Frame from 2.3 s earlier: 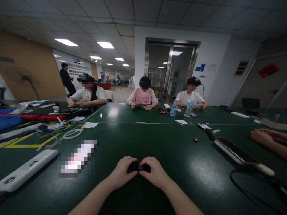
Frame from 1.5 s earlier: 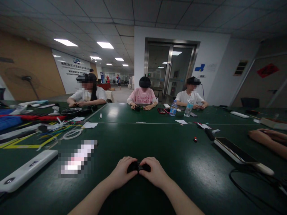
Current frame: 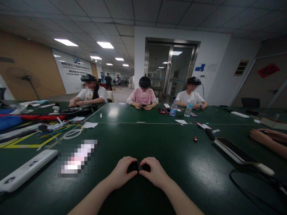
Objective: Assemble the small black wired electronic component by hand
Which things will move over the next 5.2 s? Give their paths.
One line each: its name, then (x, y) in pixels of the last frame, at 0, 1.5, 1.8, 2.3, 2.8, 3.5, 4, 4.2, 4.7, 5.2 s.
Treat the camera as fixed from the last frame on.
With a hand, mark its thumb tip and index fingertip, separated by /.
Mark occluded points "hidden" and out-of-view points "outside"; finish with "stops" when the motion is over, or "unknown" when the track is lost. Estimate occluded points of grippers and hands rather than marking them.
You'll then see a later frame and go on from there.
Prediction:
small dark metallic insert piece: hidden (143, 162) (147, 160) (152, 154) (155, 151) (153, 153) (140, 165) stops
right hand: (140, 172)/(140, 167) (144, 166)/(143, 161) (147, 164)/(146, 160) (152, 158)/(150, 150) (155, 154)/(153, 148) (153, 156)/(152, 152) (139, 171)/(138, 166) (139, 171)/(138, 166) (143, 172)/(139, 163) (143, 171)/(139, 163)

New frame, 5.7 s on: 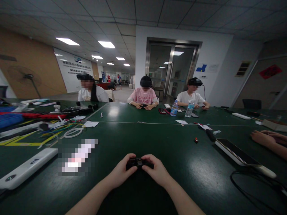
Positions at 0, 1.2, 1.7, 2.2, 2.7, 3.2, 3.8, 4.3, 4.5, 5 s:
small dark metallic insert piece: (139, 162) (139, 164) (139, 168) (139, 168) (139, 167) (140, 166) (147, 159) (154, 155) (156, 153) (161, 150)
left hand: (135, 168)/(137, 158) (137, 171)/(138, 161) stops
right hand: (143, 167)/(141, 159) (142, 169)/(140, 160) (139, 173)/(138, 166) (140, 174)/(138, 166) (140, 173)/(138, 167) (140, 170)/(139, 165) (147, 162)/(146, 157) (152, 157)/(150, 152) (154, 155)/(152, 152) (161, 152)/(158, 148)

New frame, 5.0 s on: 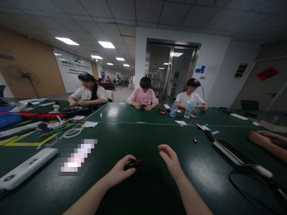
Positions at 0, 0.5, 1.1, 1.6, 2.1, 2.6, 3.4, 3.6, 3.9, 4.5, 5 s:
small dark metallic insert piece: (161, 150) (157, 154) (140, 165) (140, 166) (140, 168) (140, 168) (138, 164) (138, 164) (140, 165) stops
right hand: (160, 152)/(158, 148) (155, 155)/(153, 152) (139, 169)/(138, 164) (140, 171)/(138, 166) (140, 172)/(137, 167) (140, 173)/(137, 168) (143, 169)/(138, 164) (143, 169)/(138, 165) (145, 169)/(140, 164) (144, 171)/(140, 165) (143, 172)/(141, 166)

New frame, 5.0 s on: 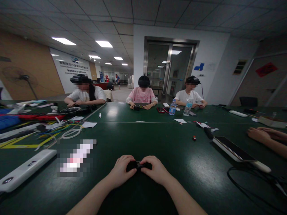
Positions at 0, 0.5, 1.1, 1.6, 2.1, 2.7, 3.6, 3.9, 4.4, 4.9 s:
small dark metallic insert piece: (139, 165) (139, 164) (138, 163) (139, 164) (138, 164) (139, 163) (139, 165) (139, 165) (140, 162) (145, 157)
right hand: (143, 170)/(140, 164) (143, 169)/(140, 165) (143, 169)/(140, 162) (143, 168)/(140, 162) (143, 168)/(140, 162) (143, 168)/(140, 162) (140, 170)/(138, 163) (140, 170)/(139, 164) (141, 166)/(140, 162) (146, 162)/(145, 156)

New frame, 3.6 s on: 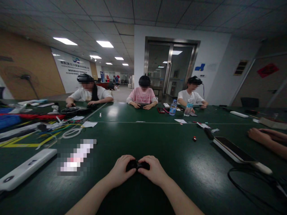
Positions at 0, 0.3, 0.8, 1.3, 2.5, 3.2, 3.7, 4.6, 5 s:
small dark metallic insert piece: (139, 165) (139, 165) (140, 162) (145, 158) (153, 153) (150, 156) (139, 167) stops
right hand: (140, 170)/(138, 163) (140, 170)/(139, 164) (141, 167)/(140, 162) (146, 162)/(144, 156) (152, 155)/(152, 152) (150, 159)/(149, 154) (139, 171)/(137, 166) (139, 171)/(137, 166) (140, 173)/(137, 162)

